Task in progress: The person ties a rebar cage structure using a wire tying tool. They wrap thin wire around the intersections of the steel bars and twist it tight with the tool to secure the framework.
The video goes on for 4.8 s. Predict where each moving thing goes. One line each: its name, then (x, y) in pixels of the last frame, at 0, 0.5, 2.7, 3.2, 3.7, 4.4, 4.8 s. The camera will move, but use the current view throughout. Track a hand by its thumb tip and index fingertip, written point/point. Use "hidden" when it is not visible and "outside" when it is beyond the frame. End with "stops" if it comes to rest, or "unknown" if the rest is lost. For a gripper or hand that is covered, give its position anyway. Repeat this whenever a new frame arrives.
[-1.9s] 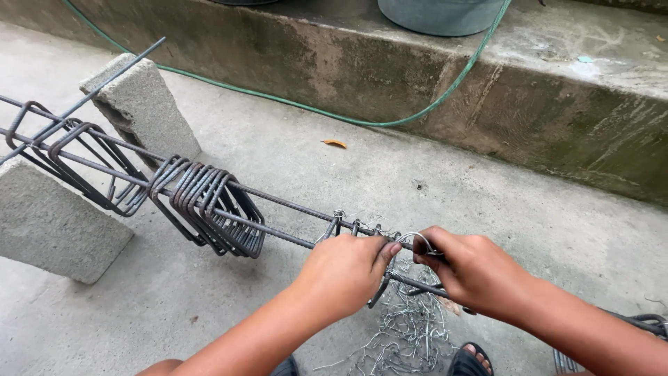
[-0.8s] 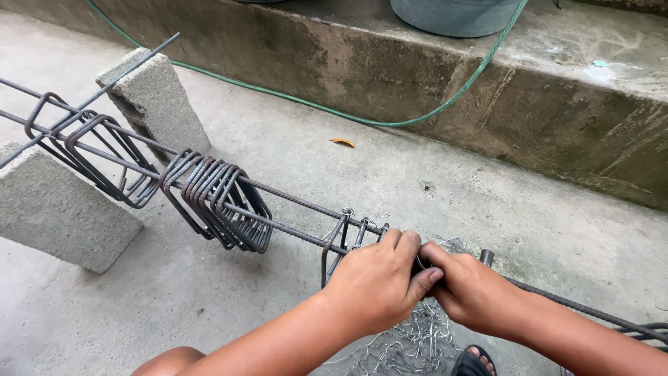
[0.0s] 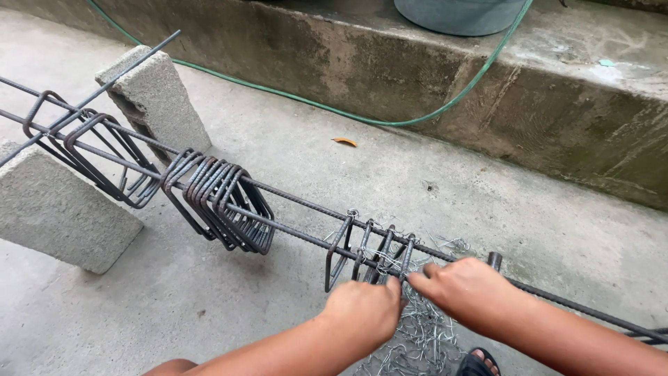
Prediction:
thin silver tie wire: (434, 287) (441, 302) hidden (412, 317) (428, 306) (426, 313) (426, 328)
left hand: (401, 300)/(381, 299) (439, 306)/(416, 289) unknown
right hand: (438, 290)/(429, 282) (447, 316)/(444, 310) (459, 333)/(457, 332) (418, 330)/(444, 323) (432, 296)/(458, 313) (430, 329)/(446, 316) (435, 335)/(456, 343)

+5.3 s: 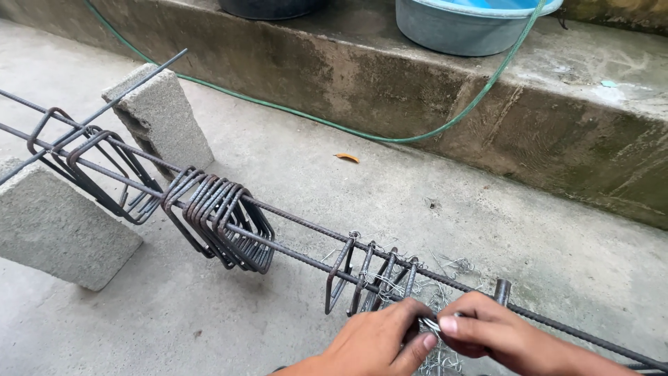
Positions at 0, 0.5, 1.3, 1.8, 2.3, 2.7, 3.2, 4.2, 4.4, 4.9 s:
thin silver tie wire: (430, 326) (430, 338) (415, 301) (410, 288) hidden hidden hidden hidden (434, 359) hidden
left hand: (429, 336)/(424, 316) (417, 343)/(400, 332) (416, 308)/(394, 298) (408, 292)/(386, 288) (411, 288)/(407, 264) (413, 302)/(402, 273) (414, 301)/(388, 287) (401, 361)/(398, 366) (401, 356)/(399, 355) (384, 351)/(391, 342)
right hand: (449, 322)/(452, 348) (425, 350)/(446, 353) (423, 295)/(454, 317) (421, 280)/(405, 307) (427, 286)/(447, 310) (428, 270)/(446, 303) (423, 276)/(441, 299) (452, 374)/outside (452, 374)/(462, 375) (428, 351)/(452, 357)

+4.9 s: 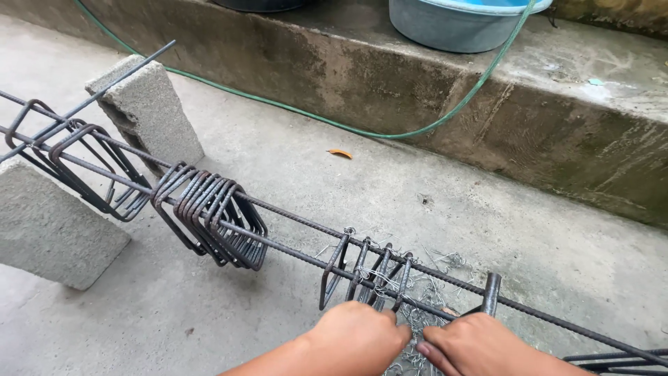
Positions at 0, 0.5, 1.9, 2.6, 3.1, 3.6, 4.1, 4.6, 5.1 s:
thin silver tie wire: hidden hidden (508, 271) (508, 283) (456, 268) (452, 246) (438, 237) (423, 236) (414, 252)
left hand: (380, 348)/(387, 339) (403, 295)/(392, 293) (492, 272)/(491, 277) (478, 337)/(471, 340) (441, 304)/(423, 303) (435, 281)/(441, 291) (420, 266)/(426, 260) (425, 250)/(420, 259) (442, 243)/(441, 261)
right hand: (422, 348)/(446, 353) (456, 242)/(450, 236) (528, 259)/(518, 263) (527, 256)/(522, 262) (472, 237)/(465, 255) (471, 252)/(473, 257) (463, 261)/(471, 264) (480, 273)/(491, 274) (438, 279)/(441, 297)

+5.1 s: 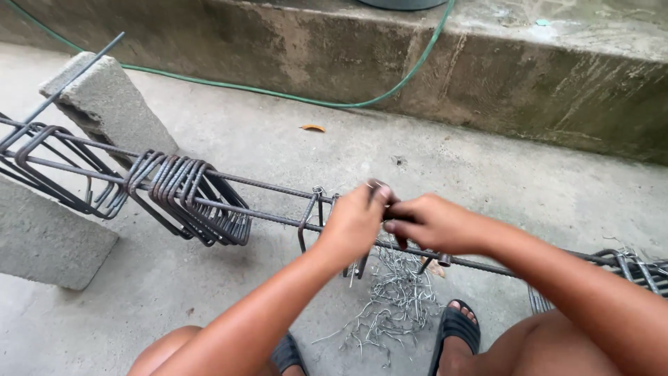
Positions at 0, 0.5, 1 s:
thin silver tie wire: (367, 204) (262, 201) hidden
T-shaped steel wire tying tool: (445, 259) (444, 246) (461, 225)
left hand: (389, 190)/(394, 210) (281, 214)/(280, 226) (333, 264)/(332, 235)
right hand: (392, 225)/(397, 241) (459, 244)/(450, 228) (483, 242)/(473, 205)

